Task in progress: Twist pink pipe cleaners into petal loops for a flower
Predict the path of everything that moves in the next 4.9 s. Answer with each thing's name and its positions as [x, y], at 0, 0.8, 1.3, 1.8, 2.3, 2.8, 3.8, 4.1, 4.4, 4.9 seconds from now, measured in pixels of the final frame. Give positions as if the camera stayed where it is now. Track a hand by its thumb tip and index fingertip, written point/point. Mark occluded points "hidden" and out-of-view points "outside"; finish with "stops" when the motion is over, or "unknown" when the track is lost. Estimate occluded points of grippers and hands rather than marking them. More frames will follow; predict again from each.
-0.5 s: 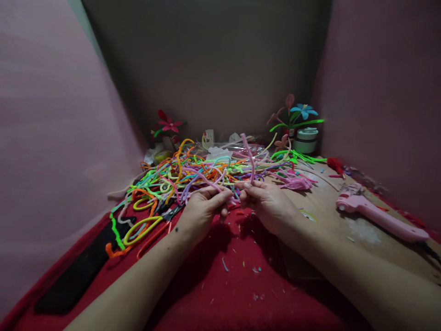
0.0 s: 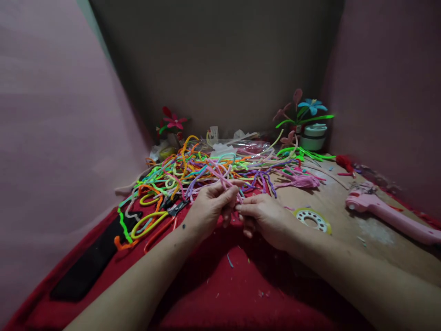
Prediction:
pink pipe cleaner bunch: [232, 190] [228, 194] [225, 196] [226, 195] [230, 188] [230, 187] [231, 192] [229, 194] [231, 193] [236, 193]
left hand: [239, 187]/[244, 187] [228, 177]/[230, 192] [220, 172]/[228, 190] [221, 173]/[226, 191] [238, 194]/[236, 198] [238, 191]/[236, 197] [233, 188]/[230, 192] [231, 187]/[226, 193] [234, 190]/[230, 194] [240, 195]/[236, 200]
right hand: [234, 211]/[237, 217] [226, 208]/[231, 222] [227, 211]/[227, 224] [231, 218]/[237, 232] [231, 202]/[228, 218] [236, 201]/[235, 212] [230, 206]/[234, 215] [230, 206]/[235, 216] [233, 202]/[232, 210] [238, 203]/[238, 208]

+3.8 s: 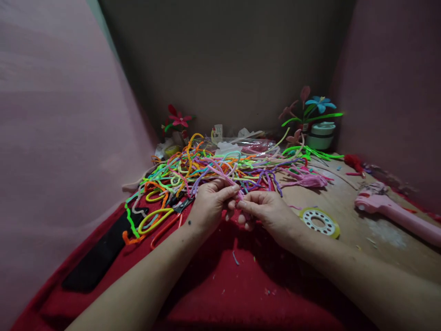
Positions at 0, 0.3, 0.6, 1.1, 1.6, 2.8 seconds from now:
pink pipe cleaner bunch: [237, 189] [235, 192] [237, 191] [242, 190] [242, 189] [243, 198]
left hand: [239, 186]/[237, 190] [237, 184]/[232, 191] [241, 187]/[236, 191] [247, 193]/[242, 198] [239, 196]/[245, 191] [239, 206]/[239, 213]
right hand: [236, 204]/[240, 212] [236, 203]/[241, 214] [239, 200]/[238, 208] [244, 201]/[244, 206] [244, 198]/[248, 204] [243, 208]/[246, 213]

